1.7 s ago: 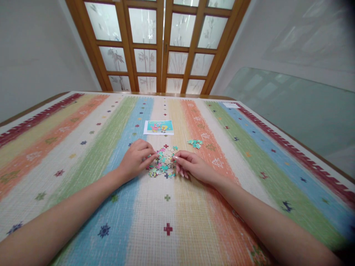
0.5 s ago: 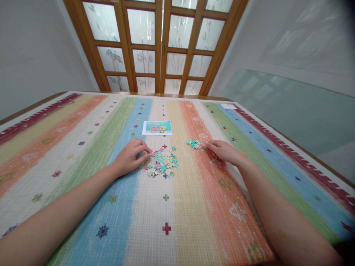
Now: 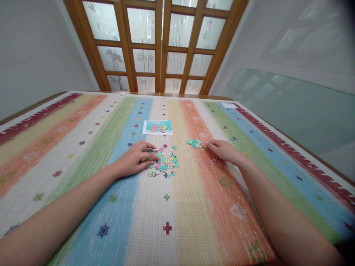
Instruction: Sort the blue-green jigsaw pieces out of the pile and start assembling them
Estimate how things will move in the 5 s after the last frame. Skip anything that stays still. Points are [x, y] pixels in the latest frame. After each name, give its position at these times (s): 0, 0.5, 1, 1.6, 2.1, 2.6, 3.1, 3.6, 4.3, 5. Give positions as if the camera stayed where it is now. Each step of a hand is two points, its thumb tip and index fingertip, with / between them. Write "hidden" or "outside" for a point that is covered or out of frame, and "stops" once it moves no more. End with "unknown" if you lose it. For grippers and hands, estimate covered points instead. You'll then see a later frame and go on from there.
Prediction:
blue-green jigsaw piece: hidden hidden hidden [162, 155] [165, 161] [203, 145] [204, 144] hidden hidden hidden
left hand: [153, 162]/[160, 160] [156, 163]/[158, 160] [158, 163]/[158, 159] [159, 154]/[159, 155] [160, 158]/[161, 159] [154, 152]/[157, 153] [150, 148]/[154, 149] [148, 147]/[150, 146] [151, 150]/[152, 149] [143, 165]/[148, 162]
right hand: [205, 144]/[211, 151] [205, 144]/[210, 152] [204, 143]/[209, 151] [178, 152]/[178, 155] [169, 160]/[169, 164] [206, 143]/[208, 146] [207, 140]/[208, 145] [198, 145]/[200, 150] stops

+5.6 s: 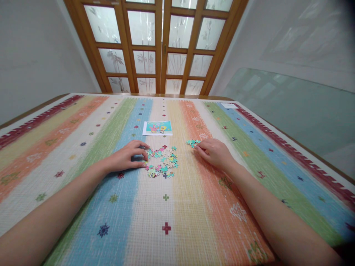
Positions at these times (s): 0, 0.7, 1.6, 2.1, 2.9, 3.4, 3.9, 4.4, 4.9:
blue-green jigsaw piece: hidden hidden hidden hidden [175, 158] [198, 150] hidden hidden hidden
left hand: [146, 166]/[147, 163] [145, 165]/[145, 160] [152, 165]/[154, 161] [154, 157]/[152, 157] [154, 160]/[156, 160] [151, 155]/[155, 156] [153, 154]/[155, 153] [155, 159]/[163, 149] [156, 161]/[158, 157]
right hand: [197, 147]/[198, 152] [197, 147]/[197, 152] [196, 148]/[198, 154] [190, 150]/[191, 154] [178, 158]/[178, 161] [205, 150]/[202, 153] [183, 153]/[181, 152] [178, 155]/[172, 149] [175, 156]/[168, 153]

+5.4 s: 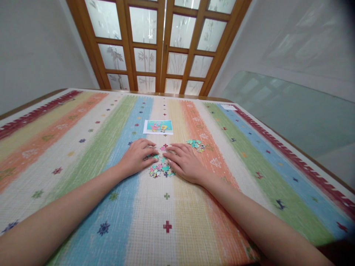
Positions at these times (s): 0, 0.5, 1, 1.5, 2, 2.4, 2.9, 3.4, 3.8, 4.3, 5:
blue-green jigsaw piece: hidden [160, 153] [163, 157] [196, 147] [199, 149] hidden hidden hidden hidden hidden hidden
left hand: [157, 160]/[158, 155] [157, 153]/[155, 154] [156, 150]/[155, 157] [152, 147]/[152, 154] [151, 147]/[153, 154] [150, 148]/[152, 147] [145, 152]/[154, 155] [145, 153]/[151, 158] [152, 175]/[154, 165] [157, 175]/[156, 168] [153, 158]/[154, 157]
right hand: [169, 162]/[163, 156] [169, 159]/[164, 153] [165, 159]/[167, 162] [198, 146]/[197, 148] [202, 147]/[198, 147] [194, 151]/[191, 150] stops

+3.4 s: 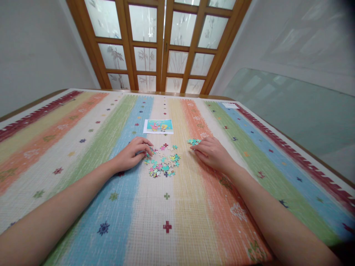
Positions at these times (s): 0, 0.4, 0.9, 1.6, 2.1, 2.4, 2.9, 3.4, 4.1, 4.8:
blue-green jigsaw piece: hidden hidden hidden hidden hidden hidden [164, 170] [199, 149] [201, 149] hidden
left hand: [145, 153]/[151, 157] [152, 175]/[154, 165] [157, 174]/[156, 168] [152, 158]/[153, 156] [152, 169]/[151, 164] [157, 162]/[154, 161] [163, 169]/[160, 169] [154, 157]/[156, 160] [155, 158]/[157, 160] [161, 175]/[166, 165]
right hand: [195, 151]/[191, 150] [195, 151]/[191, 151] [195, 151]/[191, 151] [194, 151]/[191, 151] [195, 151]/[191, 151] [189, 154]/[184, 152] [166, 171]/[163, 174] [203, 148]/[202, 150] [208, 142]/[205, 143] [189, 156]/[187, 158]

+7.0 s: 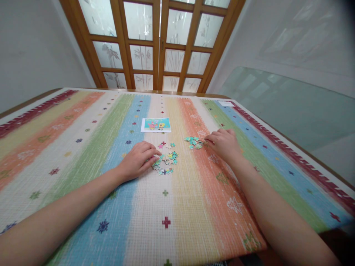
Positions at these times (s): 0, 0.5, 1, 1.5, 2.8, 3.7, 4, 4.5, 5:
blue-green jigsaw piece: hidden hidden hidden [166, 153] [199, 135] [198, 137] hidden hidden hidden
left hand: [156, 158]/[160, 156] [155, 157]/[160, 155] [160, 163]/[165, 154] [161, 165]/[165, 159] [158, 158]/[162, 153] stops
right hand: [207, 139]/[207, 142] [208, 140]/[203, 138] [186, 153]/[179, 152] [165, 163]/[168, 162] [201, 134]/[201, 138] [199, 135]/[197, 138] [181, 152]/[178, 153] [173, 166]/[171, 163] [176, 158]/[177, 161]

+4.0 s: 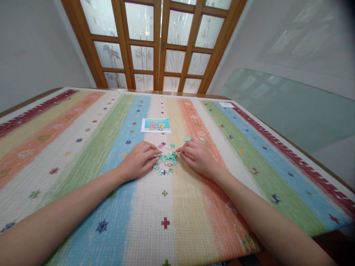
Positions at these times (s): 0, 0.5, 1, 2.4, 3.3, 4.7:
blue-green jigsaw piece: hidden [171, 162] [174, 159] [199, 136] [196, 139] hidden
right hand: [181, 153]/[177, 154] [173, 166]/[171, 163] [176, 158]/[177, 161] [201, 135]/[200, 137] [196, 138]/[194, 139] [176, 166]/[175, 162]

